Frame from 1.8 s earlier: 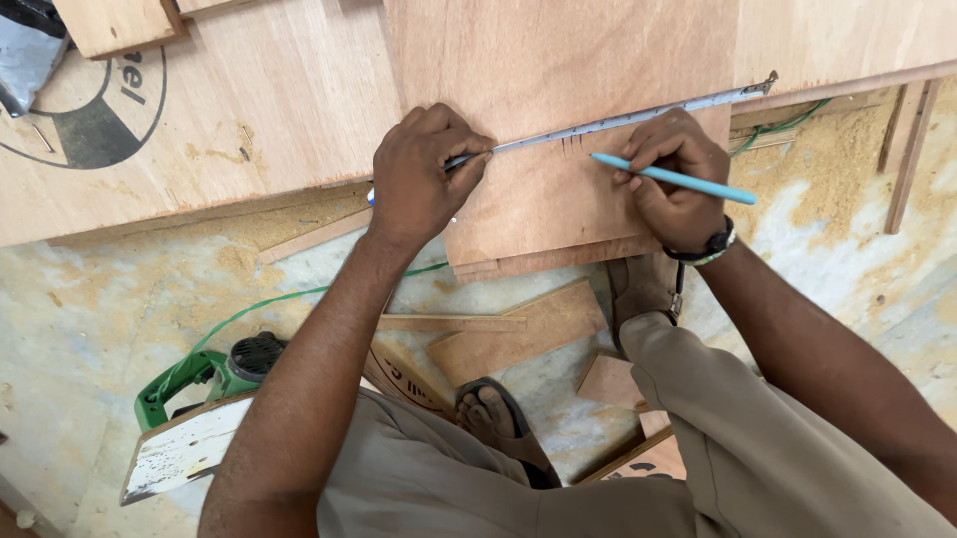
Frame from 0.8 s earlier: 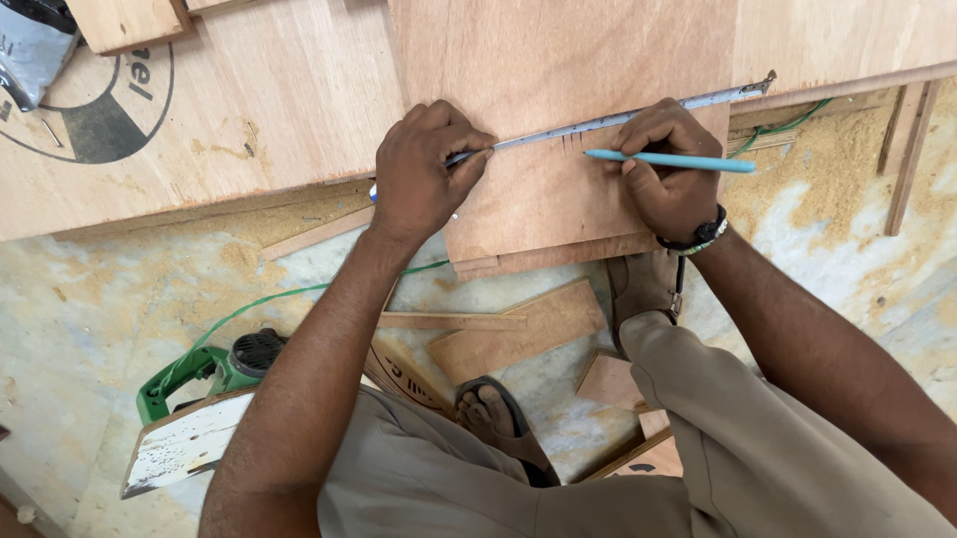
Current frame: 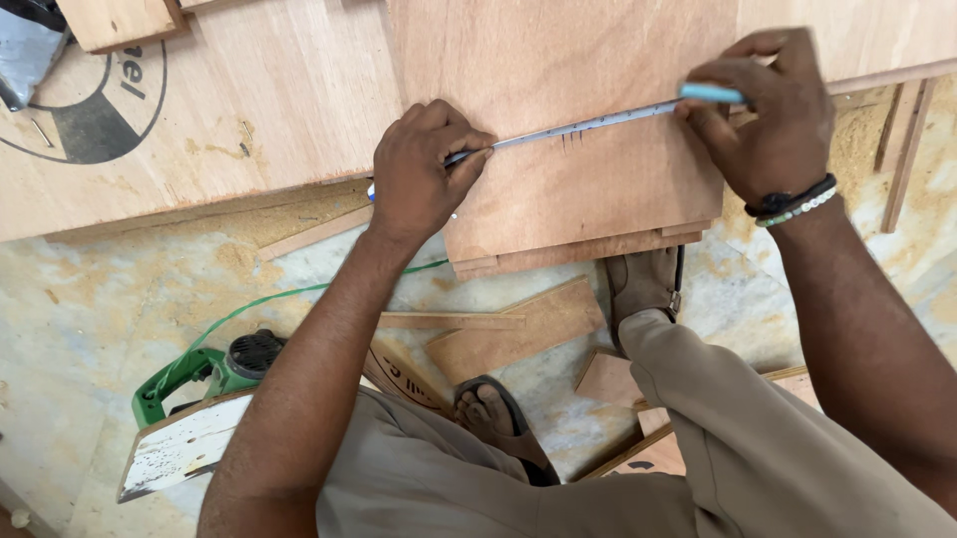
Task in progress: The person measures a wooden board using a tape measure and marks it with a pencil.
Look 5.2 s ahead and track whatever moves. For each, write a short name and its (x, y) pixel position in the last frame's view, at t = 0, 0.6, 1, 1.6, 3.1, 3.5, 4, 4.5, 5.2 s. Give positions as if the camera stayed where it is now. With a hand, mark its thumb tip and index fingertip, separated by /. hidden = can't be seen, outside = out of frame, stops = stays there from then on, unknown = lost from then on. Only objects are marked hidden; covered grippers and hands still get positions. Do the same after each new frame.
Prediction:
blue and white tape measure: (559, 130) (573, 131) (577, 127) (589, 128) (590, 137) (586, 140) stops
light blue pencil: (713, 93) (724, 90) (734, 75) (753, 70) (679, 170) (669, 168) (649, 165) (647, 170) (639, 173)
left hand: (490, 154)/(487, 148) (519, 152)/(507, 140) (523, 158)/(504, 144) (526, 153)/(508, 150) (529, 157)/(516, 159) stops
right hand: (696, 105)/(707, 92) (719, 101)/(726, 93) (731, 92)/(739, 86) (761, 89)/(755, 91) (623, 149)/(633, 151) (609, 149)/(626, 152) (596, 149)/(615, 156) (599, 156)/(617, 161) (590, 160)/(610, 163)

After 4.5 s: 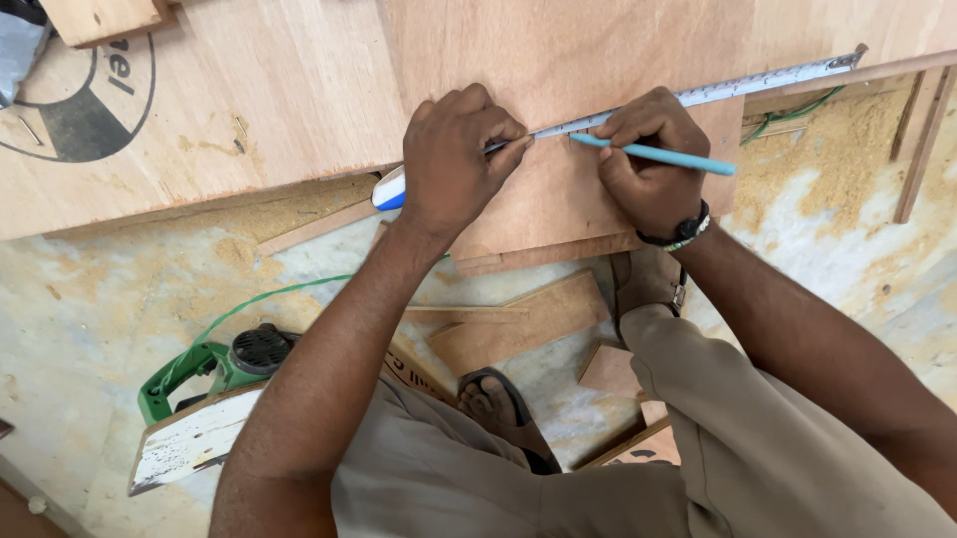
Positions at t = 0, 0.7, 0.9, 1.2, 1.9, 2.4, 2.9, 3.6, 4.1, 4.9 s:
blue and white tape measure: (586, 123) (586, 122) (585, 123) (587, 127) (586, 125) (586, 126) (589, 127) (591, 129) (591, 126) (566, 137)
light blue pencil: (652, 152) (643, 156) (642, 157) (647, 159) (697, 160) (693, 149) (693, 119) (696, 120) (753, 139) (626, 162)
right hand: (601, 138)/(620, 143) (592, 142)/(613, 145) (595, 144)/(614, 146) (597, 144)/(616, 149) (655, 152)/(653, 144) (653, 107)/(645, 89) (659, 113)/(663, 104) (660, 110)/(666, 107) (686, 118)/(681, 85) (574, 150)/(595, 152)

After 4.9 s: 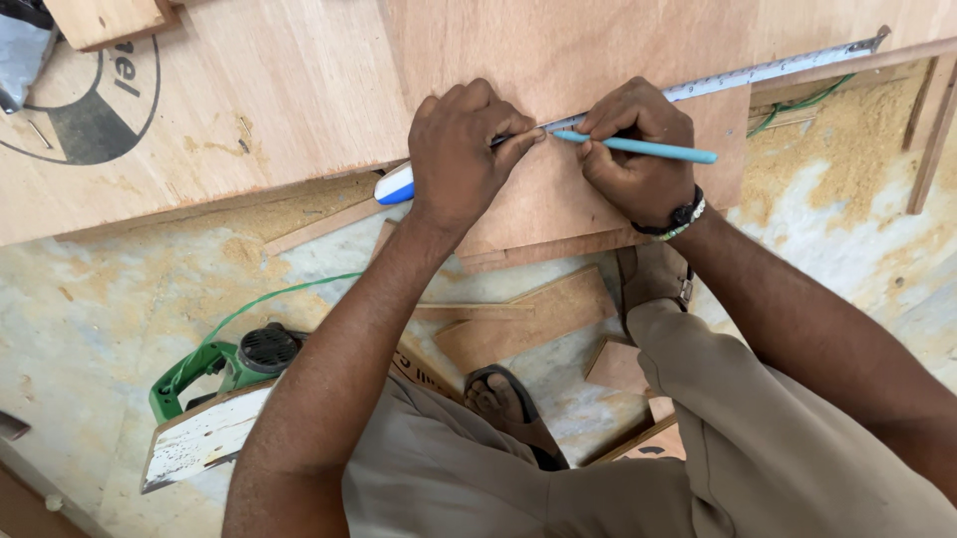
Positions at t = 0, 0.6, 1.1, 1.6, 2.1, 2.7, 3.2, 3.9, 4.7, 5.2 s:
blue and white tape measure: (571, 121) (573, 119) (567, 120) (445, 33) (469, 61) (487, 63) (493, 63) (494, 63) (498, 61) (506, 50)
light blue pencil: (634, 146) (633, 152) (629, 146) (641, 143) (624, 149) (619, 158) (626, 154) (637, 150) (638, 150) (723, 144)
left hand: (547, 139)/(525, 129) (548, 139)/(525, 128) (547, 138)/(526, 128) (427, 81)/(433, 95) (435, 135)/(447, 157) (443, 131)/(454, 152) stops
right hand: (580, 134)/(602, 136) (583, 140)/(600, 142) (583, 140)/(607, 145) (596, 124)/(616, 127) (582, 129)/(603, 135) (578, 134)/(599, 142) (585, 133)/(604, 137) (600, 127)/(618, 131) (606, 126)/(620, 130) (685, 92)/(695, 100)

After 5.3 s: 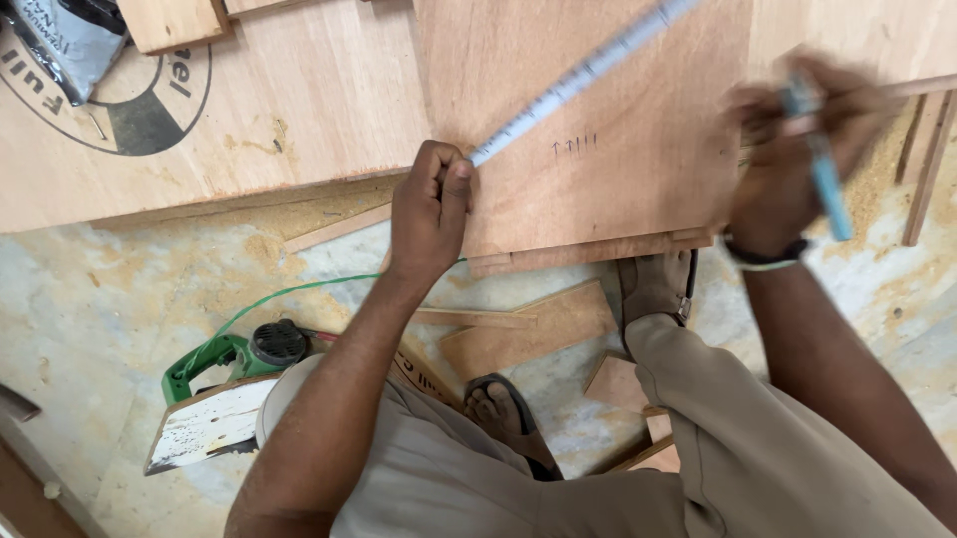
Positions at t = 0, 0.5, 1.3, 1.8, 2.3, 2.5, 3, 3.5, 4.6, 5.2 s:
blue and white tape measure: (556, 94) (592, 129) (562, 127) stops
light blue pencil: (816, 149) (882, 174) (790, 135) stops
left hand: (466, 161)/(462, 177) (456, 173)/(435, 155) (421, 161)/(425, 145) (422, 166)/(432, 150) stops
right hand: (799, 106)/(803, 80) (801, 107)/(827, 87) (729, 106)/(746, 98) (740, 108)/(749, 113) stops

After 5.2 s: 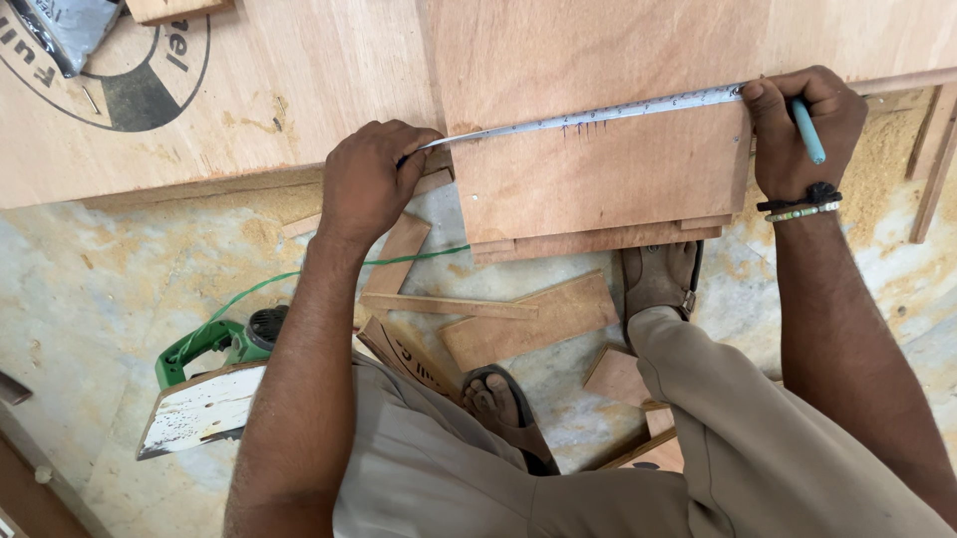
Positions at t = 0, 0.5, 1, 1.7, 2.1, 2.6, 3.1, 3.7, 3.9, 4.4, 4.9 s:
blue and white tape measure: (573, 120) (573, 117) (581, 111) outside hidden hidden hidden hidden hidden hidden hidden
light blue pencil: (806, 129) (810, 125) (823, 124) outside hidden hidden hidden hidden hidden hidden hidden
left hand: (424, 155)/(434, 139) (424, 154)/(433, 138) (435, 145)/(438, 134) (504, 2)/(485, 49) unknown
right hand: (756, 100)/(760, 104) (757, 94)/(761, 100) (771, 79)/(775, 93) outside unknown

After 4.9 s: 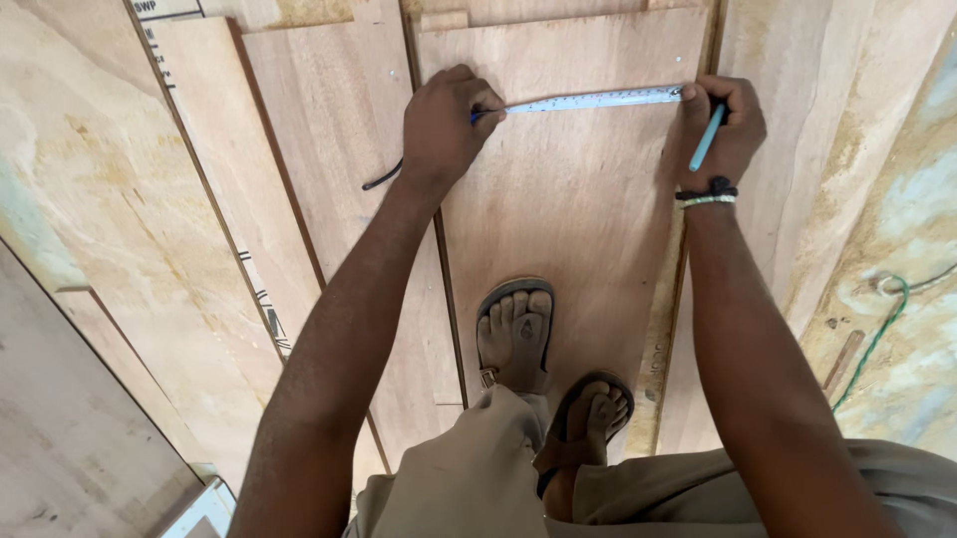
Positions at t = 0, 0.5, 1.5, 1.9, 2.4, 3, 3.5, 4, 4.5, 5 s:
blue and white tape measure: (571, 102) (551, 111) (535, 146) (534, 150) (534, 155) (534, 164) (535, 165) (532, 166) stops
light blue pencil: (707, 136) (616, 160) (593, 182) (590, 184) (591, 189) (588, 200) (606, 202) (579, 210) stops
left hand: (502, 113)/(492, 112) (509, 116)/(498, 113) (505, 152)/(495, 146) (505, 153)/(492, 150) (507, 158)/(495, 154) (508, 167)/(495, 163) (507, 169)/(496, 164) (512, 172)/(500, 166) stops
right hand: (693, 79)/(700, 86) (577, 125)/(582, 127) (566, 166)/(572, 165) (563, 168)/(570, 168) (561, 171)/(570, 174) (561, 183)/(569, 185) (567, 183)/(574, 186) (560, 189)/(563, 191) stops

